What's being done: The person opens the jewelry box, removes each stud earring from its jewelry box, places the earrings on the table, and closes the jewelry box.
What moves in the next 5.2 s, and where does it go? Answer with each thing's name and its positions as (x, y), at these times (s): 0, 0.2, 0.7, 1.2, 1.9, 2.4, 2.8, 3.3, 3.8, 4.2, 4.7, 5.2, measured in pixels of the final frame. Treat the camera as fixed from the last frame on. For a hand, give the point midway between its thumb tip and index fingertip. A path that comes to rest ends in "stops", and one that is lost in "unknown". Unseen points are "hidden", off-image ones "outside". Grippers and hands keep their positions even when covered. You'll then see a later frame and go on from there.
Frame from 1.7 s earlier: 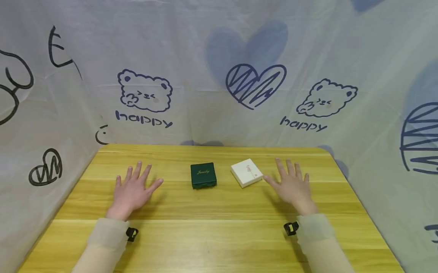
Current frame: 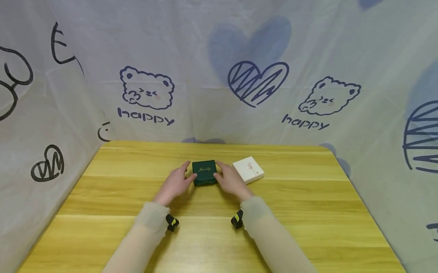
green jewelry box lid with gold lettering: (205, 171) (204, 171) (203, 172) (204, 174) (207, 189) (208, 201) stops
green jewelry box base with black insert: (205, 177) (205, 178) (204, 178) (204, 181) (207, 196) (208, 207) (209, 209) (208, 209) hidden hidden hidden hidden
left hand: (193, 166) (194, 166) (194, 169) (194, 171) (196, 184) (197, 196) (198, 197) (199, 199) (201, 198) stops
right hand: (214, 165) (212, 165) (211, 167) (211, 170) (214, 184) (216, 195) (216, 196) (211, 198) (208, 198) (209, 199) stops

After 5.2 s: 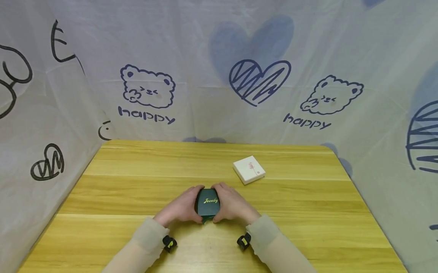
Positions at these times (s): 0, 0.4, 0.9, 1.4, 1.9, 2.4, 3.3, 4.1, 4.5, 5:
green jewelry box lid with gold lettering: (209, 202) (209, 202) (210, 202) (209, 201) (212, 200) (216, 191) (211, 168) (209, 172) (210, 169) (211, 168)
right hand: (211, 201) (210, 200) (211, 199) (210, 198) (214, 198) (216, 190) (213, 167) stops

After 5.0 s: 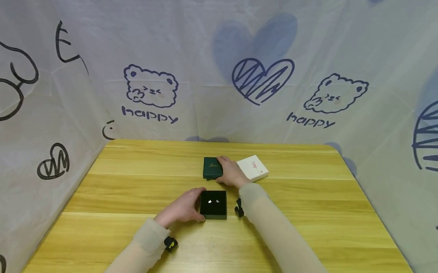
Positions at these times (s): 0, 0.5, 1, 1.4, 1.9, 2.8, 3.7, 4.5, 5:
small silver stud earring: (218, 202) (218, 202) (218, 202) (218, 202) (218, 202) (217, 201) (219, 202) (261, 201) (289, 203)
right hand: (215, 166) (216, 166) (218, 179) (219, 194) (217, 197) (216, 199) (218, 199) (258, 197) (285, 199)

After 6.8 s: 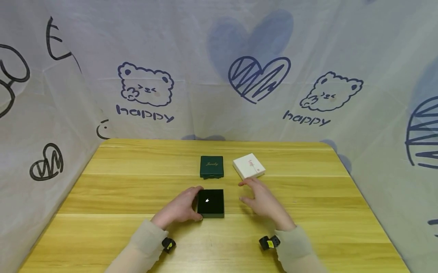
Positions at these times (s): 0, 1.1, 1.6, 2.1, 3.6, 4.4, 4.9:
small silver stud earring: (207, 200) (207, 200) (207, 200) (207, 201) (208, 203) (230, 199) (259, 199)
right hand: (237, 188) (211, 195) (208, 196) (208, 196) (208, 199) (228, 193) (256, 193)

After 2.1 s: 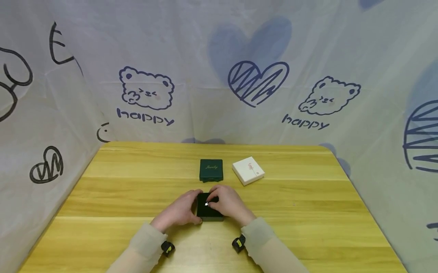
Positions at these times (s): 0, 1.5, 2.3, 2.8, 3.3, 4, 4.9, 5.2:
small silver stud earring: (207, 204) (207, 206) (229, 202) (258, 202) (283, 205) (290, 207) stops
right hand: (207, 199) (208, 202) (227, 196) (255, 196) (279, 201) (286, 203) (291, 192) (281, 184)

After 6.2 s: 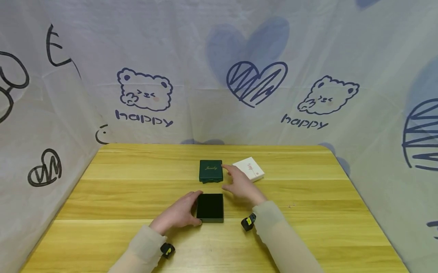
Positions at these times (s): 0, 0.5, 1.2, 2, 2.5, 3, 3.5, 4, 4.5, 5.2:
green jewelry box lid with gold lettering: (211, 170) (211, 170) (211, 170) (210, 174) (208, 172) (206, 174) (209, 180) (210, 185) (212, 196) (211, 203)
left hand: (202, 202) (202, 202) (202, 202) (202, 192) (198, 180) (197, 173) (202, 178) (204, 184) (203, 193) (201, 201)
right hand: (220, 173) (216, 168) (214, 167) (213, 171) (212, 170) (211, 172) (213, 177) (218, 184) (219, 194) (217, 201)

